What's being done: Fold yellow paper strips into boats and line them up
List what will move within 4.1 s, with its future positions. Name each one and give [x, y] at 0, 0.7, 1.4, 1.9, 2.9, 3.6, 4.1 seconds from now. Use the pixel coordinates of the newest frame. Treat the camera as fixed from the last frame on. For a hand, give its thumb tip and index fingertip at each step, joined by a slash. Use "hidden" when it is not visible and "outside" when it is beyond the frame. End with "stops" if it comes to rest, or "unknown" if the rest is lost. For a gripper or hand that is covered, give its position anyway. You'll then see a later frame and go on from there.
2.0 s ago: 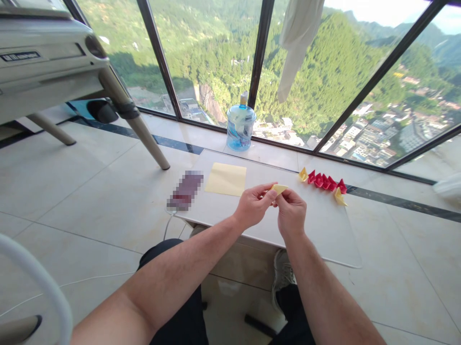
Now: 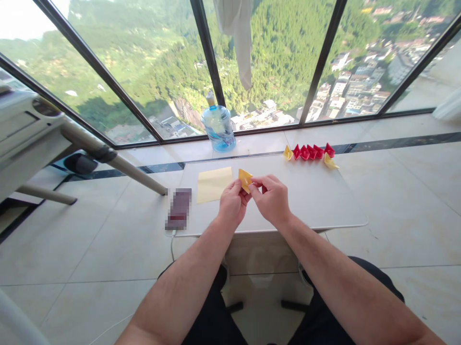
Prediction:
yellow paper boat: [245, 179] [255, 179] [259, 180] [250, 184] [246, 184] [245, 187] [249, 186]
left hand: [241, 178]/[247, 179] [257, 186]/[259, 179] [256, 185]/[258, 178] [257, 189]/[253, 176] [255, 188]/[253, 180] [257, 188]/[255, 182] [255, 185]/[252, 185]
right hand: [252, 185]/[249, 182] [257, 182]/[254, 186] [257, 185]/[257, 191] [256, 185]/[256, 176] [256, 186]/[253, 184] [255, 189]/[252, 187] [252, 189]/[255, 184]

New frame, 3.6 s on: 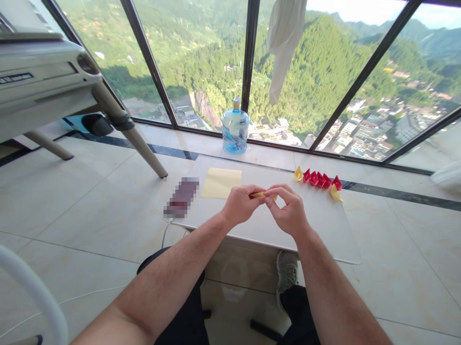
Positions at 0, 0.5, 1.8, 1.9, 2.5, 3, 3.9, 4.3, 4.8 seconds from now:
yellow paper boat: [258, 195] [262, 195] [264, 201] [263, 200] [262, 197] [266, 200] [268, 201] [268, 200] [262, 193]
left hand: [269, 198]/[268, 193] [268, 196]/[264, 194] [262, 198]/[261, 199] [261, 196]/[260, 198] [256, 195]/[258, 192] [262, 194]/[261, 193] [268, 193]/[265, 194] [268, 193]/[265, 194] [264, 190]/[269, 192]

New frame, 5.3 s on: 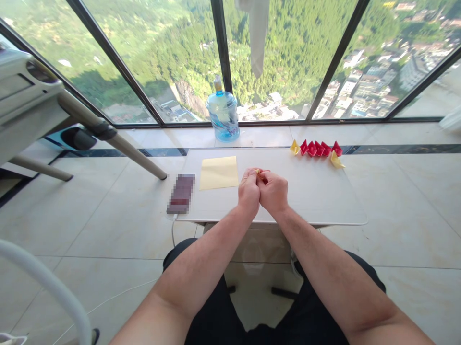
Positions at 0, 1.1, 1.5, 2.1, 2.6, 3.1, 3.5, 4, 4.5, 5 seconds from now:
left hand: [256, 169]/[260, 173] [264, 170]/[265, 172] [260, 181]/[258, 168] [255, 176]/[256, 170] [258, 170]/[251, 165] [252, 169]/[252, 167] [256, 177]/[257, 175] [253, 173]/[255, 171] [258, 175]/[255, 176] [263, 172]/[258, 168]
right hand: [256, 175]/[254, 183] [259, 172]/[261, 171] [268, 164]/[272, 171] [274, 163]/[278, 168] [267, 165]/[271, 168] [254, 181]/[253, 163] [261, 175]/[256, 173] [262, 173]/[257, 173] [263, 174]/[262, 169] [262, 174]/[263, 167]

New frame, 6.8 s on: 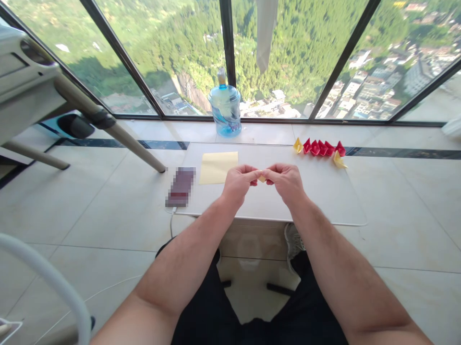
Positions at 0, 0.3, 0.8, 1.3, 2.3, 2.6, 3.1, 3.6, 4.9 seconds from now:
left hand: [264, 172]/[258, 174] [266, 177]/[261, 182] [266, 181]/[261, 185] [263, 174]/[258, 171] [263, 176]/[264, 171] [262, 167]/[263, 174] [265, 167]/[264, 181] [256, 164]/[262, 168] [248, 165]/[254, 168]
right hand: [261, 171]/[263, 177] [265, 174]/[267, 185] [263, 171]/[271, 183] [267, 173]/[265, 171] [271, 174]/[265, 174] [263, 176]/[261, 179] [261, 177]/[262, 184] [261, 180]/[260, 183] [260, 184]/[258, 180]

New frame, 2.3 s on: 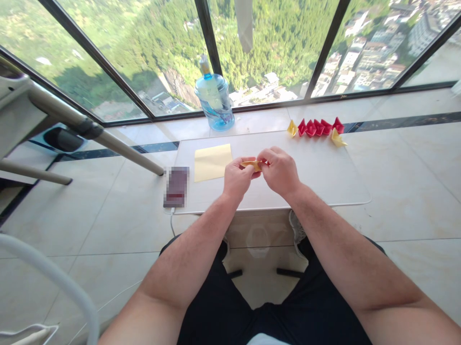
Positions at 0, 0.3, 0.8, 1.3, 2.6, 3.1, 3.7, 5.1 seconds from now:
yellow paper boat: [253, 165] [253, 168] [254, 170] [251, 167] [247, 166] [255, 166] [331, 141] [325, 140]
left hand: [257, 165]/[257, 159] [253, 155]/[256, 163] [257, 155]/[258, 170] [247, 153]/[255, 157] [240, 155]/[247, 157] [252, 156]/[252, 158] [259, 163]/[255, 160] [261, 165]/[255, 162]
right hand: [264, 161]/[258, 162] [256, 165]/[255, 168] [255, 166]/[257, 173] [256, 169]/[255, 173] [254, 174]/[252, 169] [263, 174]/[261, 180] [332, 152]/[330, 152] [328, 149]/[328, 146]

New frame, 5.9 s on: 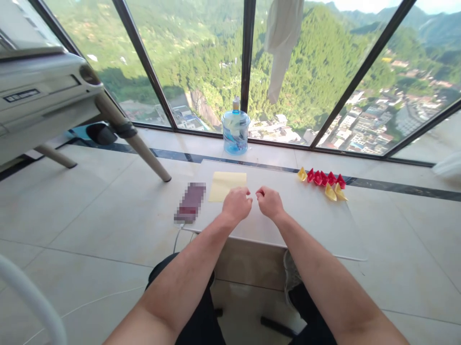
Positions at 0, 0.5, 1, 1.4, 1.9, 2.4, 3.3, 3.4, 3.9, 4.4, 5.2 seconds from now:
yellow paper sheet: [227, 185] [227, 185] [227, 185] [227, 185] [227, 185] [229, 187] [228, 187] [230, 186] [262, 192] [278, 199] [276, 200]
left hand: [252, 199]/[253, 197] [237, 200]/[241, 197] [235, 200]/[236, 191] [236, 200]/[235, 193] [236, 200]/[236, 193] [236, 200]/[236, 194] [236, 200]/[236, 194] [237, 199]/[236, 193] [249, 188]/[244, 191] [267, 195]/[264, 193] [262, 204]/[262, 203]
right hand: [260, 195]/[257, 197] [248, 184]/[249, 180] [248, 182]/[249, 178] [247, 182]/[249, 178] [246, 181]/[248, 178] [247, 181]/[249, 178] [243, 182]/[244, 180] [243, 184]/[243, 182] [277, 189]/[279, 191] [291, 201]/[296, 205] [277, 207]/[278, 210]

